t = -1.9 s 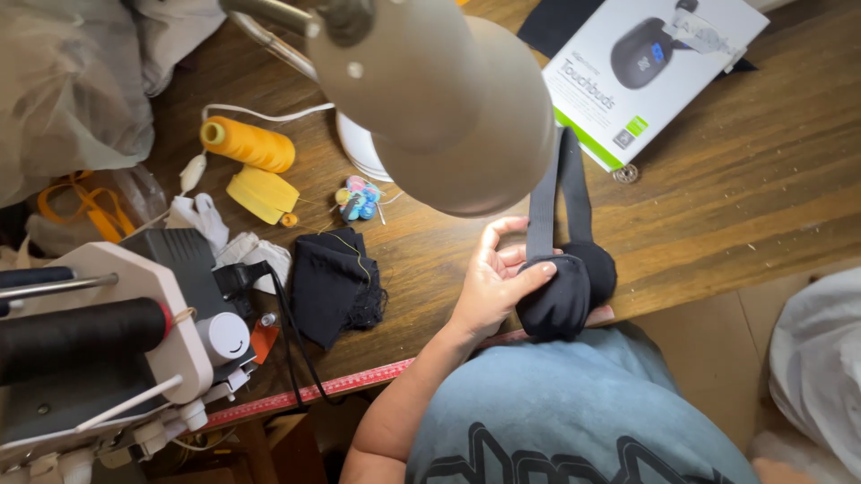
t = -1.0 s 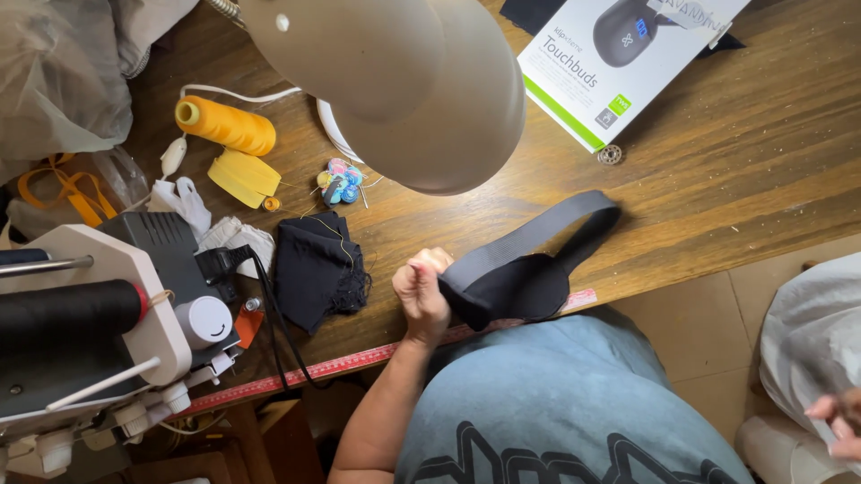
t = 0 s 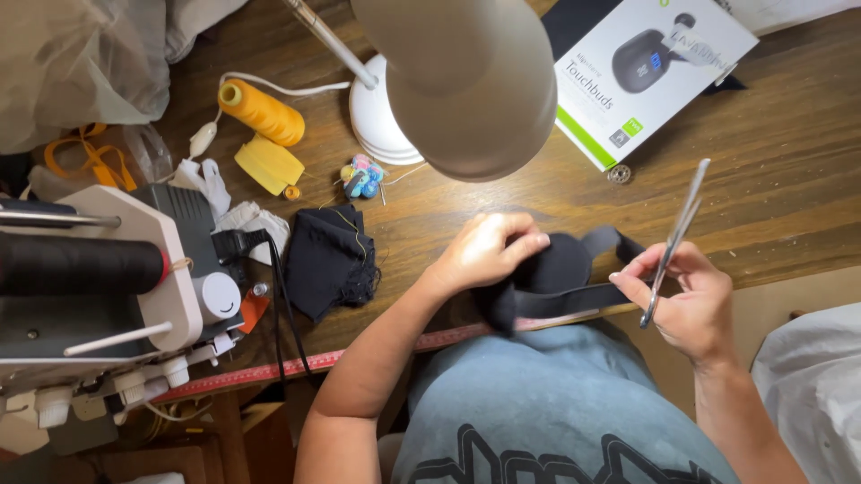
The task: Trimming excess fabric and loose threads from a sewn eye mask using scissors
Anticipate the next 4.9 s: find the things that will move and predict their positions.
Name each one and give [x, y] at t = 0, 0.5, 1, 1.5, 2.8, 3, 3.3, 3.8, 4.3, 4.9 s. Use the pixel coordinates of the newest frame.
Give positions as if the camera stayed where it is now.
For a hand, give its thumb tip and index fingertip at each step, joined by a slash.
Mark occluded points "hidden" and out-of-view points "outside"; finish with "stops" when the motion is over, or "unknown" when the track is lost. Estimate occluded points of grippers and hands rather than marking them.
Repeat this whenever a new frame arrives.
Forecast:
black eye mask with elastic strap: [541, 274] [545, 251] [548, 259] [541, 257] [546, 297] [546, 296] [546, 296] [547, 297] [569, 287] [567, 287]
silver metal scissors: [674, 242] [680, 217] [668, 156] [620, 212] [571, 207] [565, 210] [562, 217] [582, 212] [722, 194] [764, 203]
left hand: [544, 242]/[532, 250] [535, 198]/[540, 203] [568, 201]/[556, 196] [536, 231]/[534, 228] [528, 273]/[532, 262] [530, 271]/[535, 260] [532, 271]/[537, 262] [531, 269]/[538, 262] [516, 270]/[530, 272] [519, 276]/[531, 275]
right hand: [619, 274]/[640, 269] [602, 249]/[635, 243] [580, 201]/[611, 189] [552, 250]/[582, 238] [534, 266]/[552, 241] [535, 268]/[552, 245] [535, 270]/[550, 247] [541, 265]/[557, 244] [686, 237]/[727, 215] [762, 244]/[782, 223]

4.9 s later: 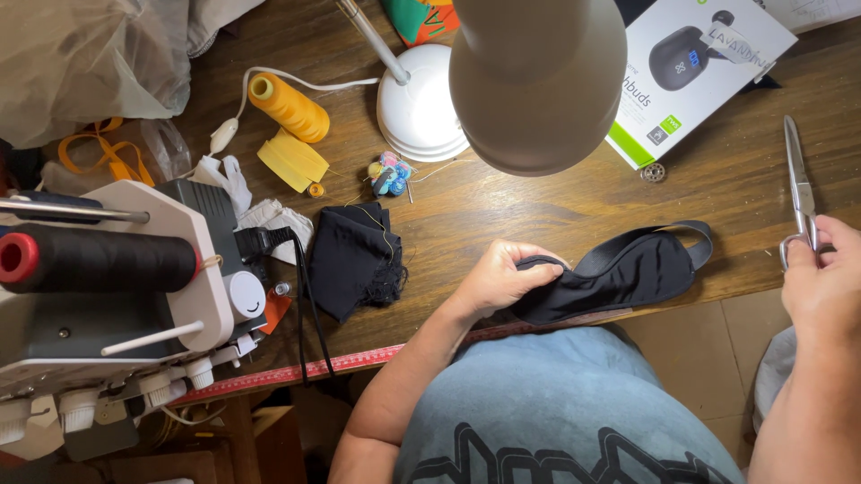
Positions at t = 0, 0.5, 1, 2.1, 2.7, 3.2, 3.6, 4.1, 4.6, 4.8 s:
black eye mask with elastic strap: [608, 282] [606, 282] [590, 278] [595, 283] [601, 261] [613, 243] [613, 232] [622, 227] [601, 255] [604, 253]
left hand: [558, 271]/[569, 270] [548, 265]/[560, 265] [552, 257]/[560, 251] [507, 258]/[510, 288] [509, 279]/[508, 219] [513, 273]/[521, 250] [516, 275]/[513, 255] [513, 273]/[508, 214] [462, 251]/[486, 223] [498, 246]/[500, 230]
right hand: [798, 240]/[818, 219] [704, 236]/[707, 226] [567, 267]/[562, 259] [667, 320]/[652, 291] [671, 278]/[654, 251] [691, 238]/[688, 208] [702, 224]/[704, 198] [732, 219]/[719, 185] [715, 290]/[698, 221] [702, 250]/[673, 230]

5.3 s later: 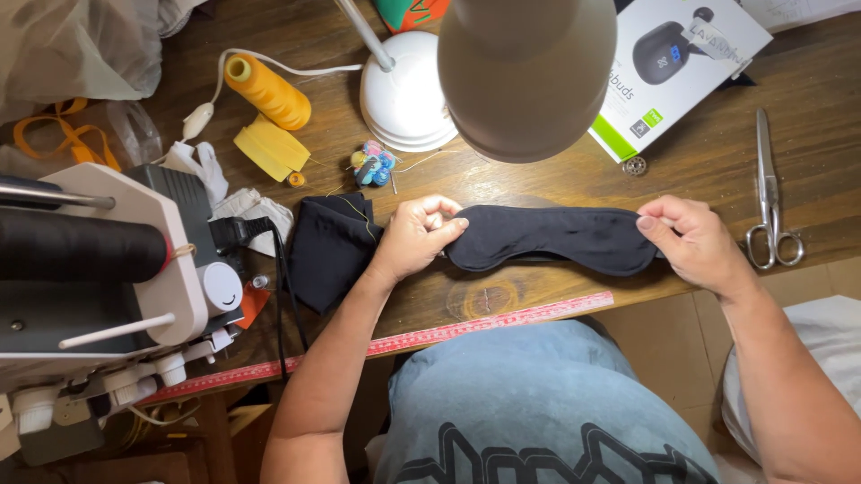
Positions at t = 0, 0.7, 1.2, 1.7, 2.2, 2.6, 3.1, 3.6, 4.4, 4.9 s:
left hand: [463, 222]/[455, 227] [453, 218]/[446, 228] [450, 219]/[449, 229] [446, 218]/[453, 227] [444, 234]/[459, 223] [443, 248]/[457, 222] [452, 237]/[456, 217] [455, 241]/[461, 213] [464, 259]/[466, 240] [423, 239]/[421, 236]
right hand: [641, 220]/[639, 226] [646, 226]/[629, 232] [646, 247]/[634, 232] [646, 243]/[637, 224] [643, 235]/[639, 223] [642, 232]/[639, 221] [573, 226]/[576, 228] [466, 257]/[470, 254] [470, 263]/[477, 268] [629, 342]/[652, 368]

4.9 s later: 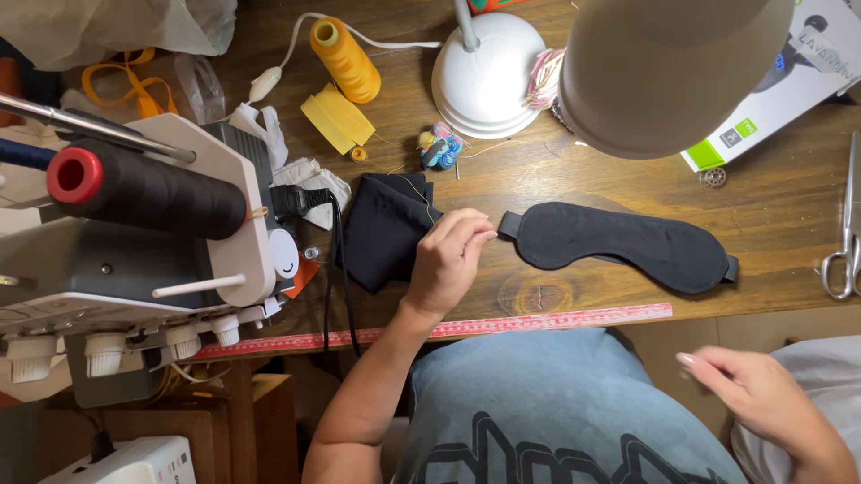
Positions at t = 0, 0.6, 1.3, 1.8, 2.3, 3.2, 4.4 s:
black eye mask with elastic strap: [620, 239] [637, 231] [616, 256] [591, 256] [581, 276] [573, 281] outside
left hand: [490, 231]/[490, 228] [527, 243]/[541, 214] [560, 239]/[565, 235] [545, 227]/[549, 213] [566, 261]/[568, 235] [566, 254]/[569, 247] outside
right hand: [686, 360]/[707, 390] [563, 271]/[570, 237] [590, 257]/[595, 234] [612, 246]/[607, 230] [596, 256]/[594, 244] [581, 264]/[582, 257] [418, 426]/[407, 414]

